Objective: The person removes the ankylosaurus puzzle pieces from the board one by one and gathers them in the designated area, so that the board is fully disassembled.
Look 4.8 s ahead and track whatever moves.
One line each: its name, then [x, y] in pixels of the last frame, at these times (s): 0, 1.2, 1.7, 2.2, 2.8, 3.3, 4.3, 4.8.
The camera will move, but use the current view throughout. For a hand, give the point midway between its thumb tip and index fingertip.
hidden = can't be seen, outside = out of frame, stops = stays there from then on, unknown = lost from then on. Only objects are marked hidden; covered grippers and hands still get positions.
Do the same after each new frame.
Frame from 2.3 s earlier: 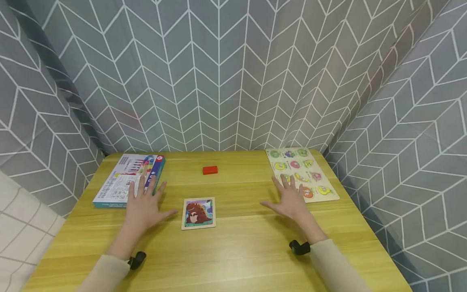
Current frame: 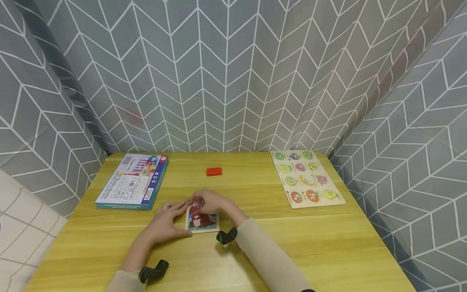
red and purple jigsaw corner piece: [194, 209] [208, 198] [225, 195] stops
right hand: [191, 209] [205, 199] [223, 195] [222, 195] [206, 195] [195, 206] stops

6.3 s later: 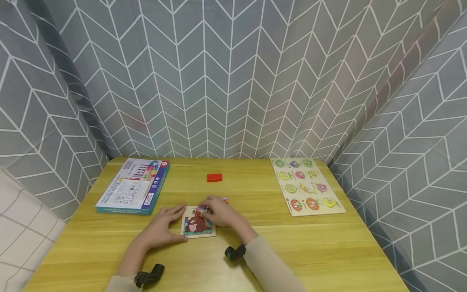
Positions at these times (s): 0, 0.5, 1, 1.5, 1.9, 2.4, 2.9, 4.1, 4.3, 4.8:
red and lilac jigsaw edge piece: [201, 210] [236, 198] [238, 201] stops
right hand: [197, 211] [233, 200] [237, 202] [222, 200] [200, 210] [201, 214] [203, 216] [204, 214] [204, 213] [205, 210]

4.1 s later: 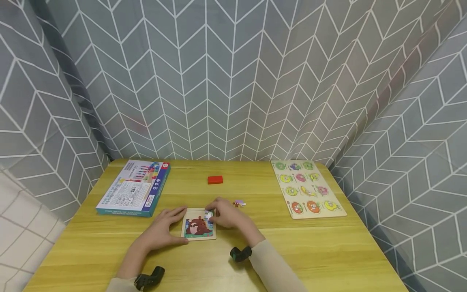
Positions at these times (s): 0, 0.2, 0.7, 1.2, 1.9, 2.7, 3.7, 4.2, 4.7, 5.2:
white and teal jigsaw corner piece: [209, 214] [209, 215] [209, 213] [221, 203] [256, 203] hidden [254, 204] stops
right hand: [204, 216] [204, 215] [205, 211] [218, 203] [254, 202] [243, 199] [185, 218] [187, 221] [187, 220] [186, 224]

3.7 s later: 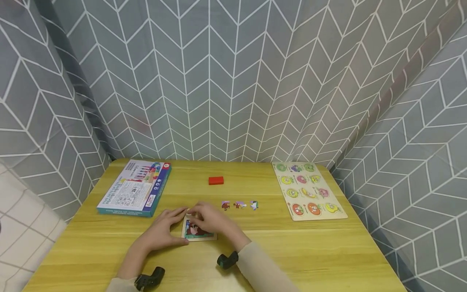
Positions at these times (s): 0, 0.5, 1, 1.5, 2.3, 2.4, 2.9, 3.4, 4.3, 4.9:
blue and brown jigsaw edge piece: [190, 223] [191, 223] [190, 223] [191, 223] [192, 220] [194, 218] [225, 204] [225, 215] [224, 219] hidden
right hand: [186, 218] [188, 221] [188, 221] [187, 225] [188, 222] [190, 219] [221, 206] [223, 215] [220, 213] [200, 211]

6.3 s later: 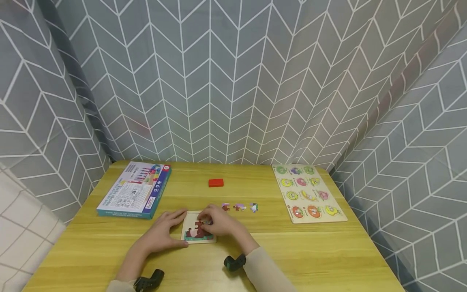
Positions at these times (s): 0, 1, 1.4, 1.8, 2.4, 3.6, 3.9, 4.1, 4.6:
dark red jigsaw centre piece: [200, 225] [201, 224] [201, 225] [201, 223] [199, 221] [240, 219] stops
right hand: [197, 224] [198, 224] [199, 223] [196, 226] [196, 221] [239, 219] stops

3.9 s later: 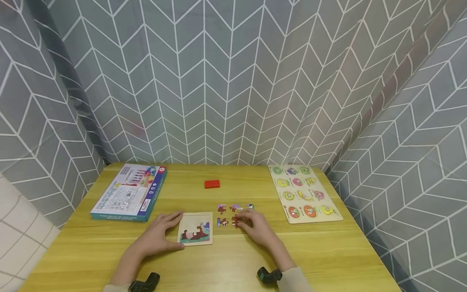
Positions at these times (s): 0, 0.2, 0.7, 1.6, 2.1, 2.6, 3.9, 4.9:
right hand: [235, 222] [235, 222] [234, 222] [214, 209] [197, 219] [198, 228] [201, 227] [204, 226]

